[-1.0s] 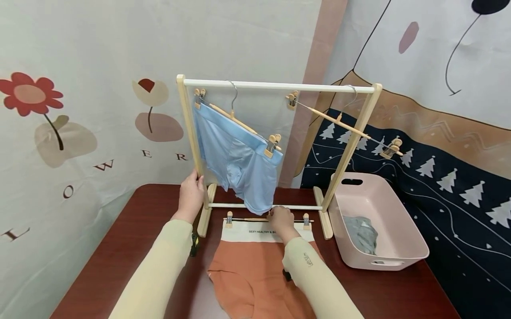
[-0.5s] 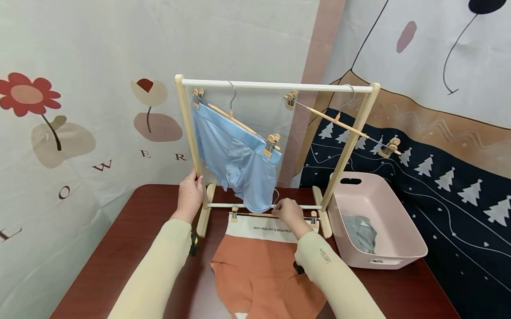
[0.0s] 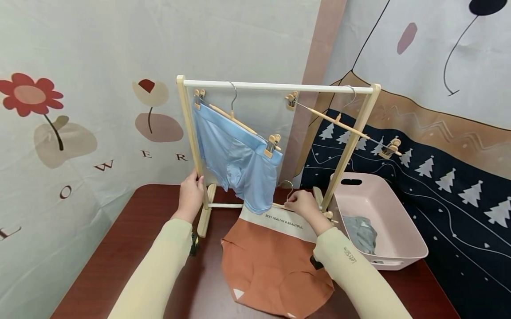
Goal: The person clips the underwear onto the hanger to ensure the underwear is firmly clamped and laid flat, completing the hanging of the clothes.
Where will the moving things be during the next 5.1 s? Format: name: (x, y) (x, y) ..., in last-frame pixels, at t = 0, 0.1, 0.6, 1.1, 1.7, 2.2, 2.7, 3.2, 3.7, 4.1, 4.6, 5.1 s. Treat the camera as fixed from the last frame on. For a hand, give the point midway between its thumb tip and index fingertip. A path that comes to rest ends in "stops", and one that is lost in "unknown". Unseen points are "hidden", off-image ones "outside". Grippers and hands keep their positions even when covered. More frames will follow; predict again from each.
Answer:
orange underwear clipped to wooden hanger: (276, 255) (279, 253) (291, 225) (306, 191) (301, 157) (296, 165) (295, 170) (293, 169) stops
right hand: (280, 205) (282, 202) (291, 180) (296, 146) (289, 103) (275, 106) (274, 115) (275, 118) (296, 99) (357, 135) (361, 221) (375, 264)

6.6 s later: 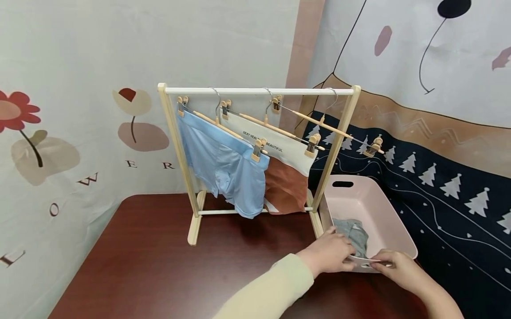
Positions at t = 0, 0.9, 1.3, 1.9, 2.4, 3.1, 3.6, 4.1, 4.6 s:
gray underwear with white waistband: (351, 234) (352, 235) (353, 234) (361, 238) (360, 238) (364, 242) (362, 240) (355, 225) (337, 229)
left hand: (347, 264) (347, 270) (350, 269) (351, 255) (353, 249) (352, 250) (346, 233) (333, 215) (316, 208)

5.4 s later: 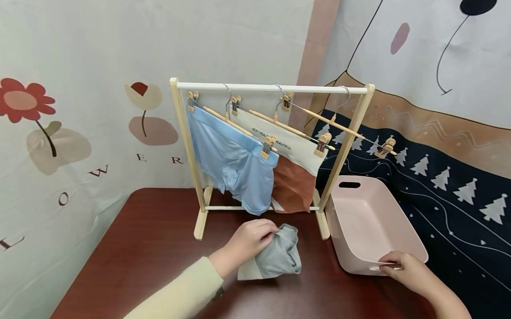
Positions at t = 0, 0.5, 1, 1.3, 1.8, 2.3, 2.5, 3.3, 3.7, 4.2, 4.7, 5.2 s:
gray underwear with white waistband: (275, 254) (259, 255) (254, 253) (254, 254) (253, 256) (255, 259) (258, 255) (263, 250) (257, 246) (257, 247) (257, 264) (259, 266)
left hand: (268, 232) (242, 236) (233, 237) (237, 234) (246, 226) (247, 230) (234, 229) (233, 232) (230, 230) (242, 244) (243, 262) (256, 248)
right hand: (373, 269) (372, 268) (351, 243) (285, 260) (258, 268) (264, 262) (271, 258) (286, 228) (279, 228) (264, 265) (275, 244) (271, 282)

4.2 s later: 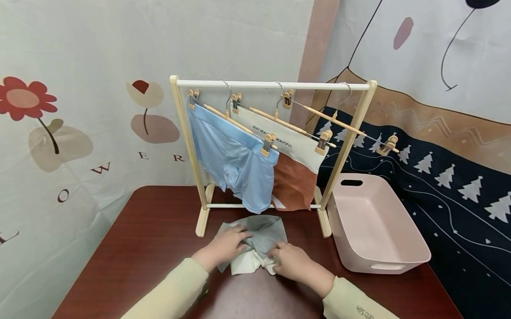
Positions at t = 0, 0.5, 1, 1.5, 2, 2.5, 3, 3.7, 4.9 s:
gray underwear with white waistband: (258, 245) (258, 262) (260, 264) (258, 264) (256, 265) (266, 253) (268, 243) (263, 236) (262, 262)
left hand: (243, 242) (244, 260) (257, 246) (232, 255) (231, 229) (223, 230) (220, 231) (203, 208) (215, 220)
right hand: (265, 263) (276, 242) (272, 280) (295, 262) (286, 267) (301, 239) (307, 215) (317, 206) (297, 215)

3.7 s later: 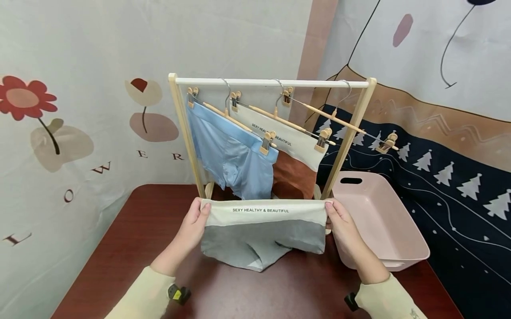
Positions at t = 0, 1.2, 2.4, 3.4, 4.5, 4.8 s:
gray underwear with white waistband: (263, 234) (261, 260) (265, 260) stops
left hand: (202, 207) (215, 219) unknown
right hand: (316, 204) (297, 213) (286, 252) (295, 300) (295, 242) (325, 194)

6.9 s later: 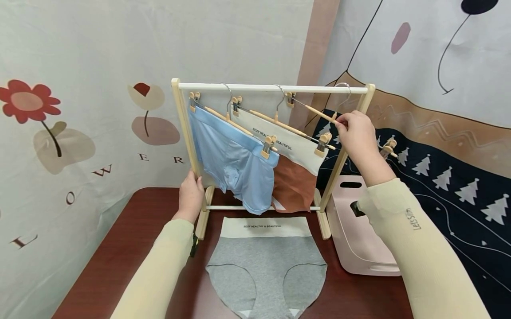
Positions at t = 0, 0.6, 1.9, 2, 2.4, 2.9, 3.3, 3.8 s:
wooden clip hanger: (335, 121) (341, 121) (334, 187) (331, 191) (324, 207) (308, 223) (300, 229) (300, 227)
right hand: (330, 122) (337, 123) (330, 189) (327, 193) (320, 209) (304, 226) (295, 230) (295, 229)

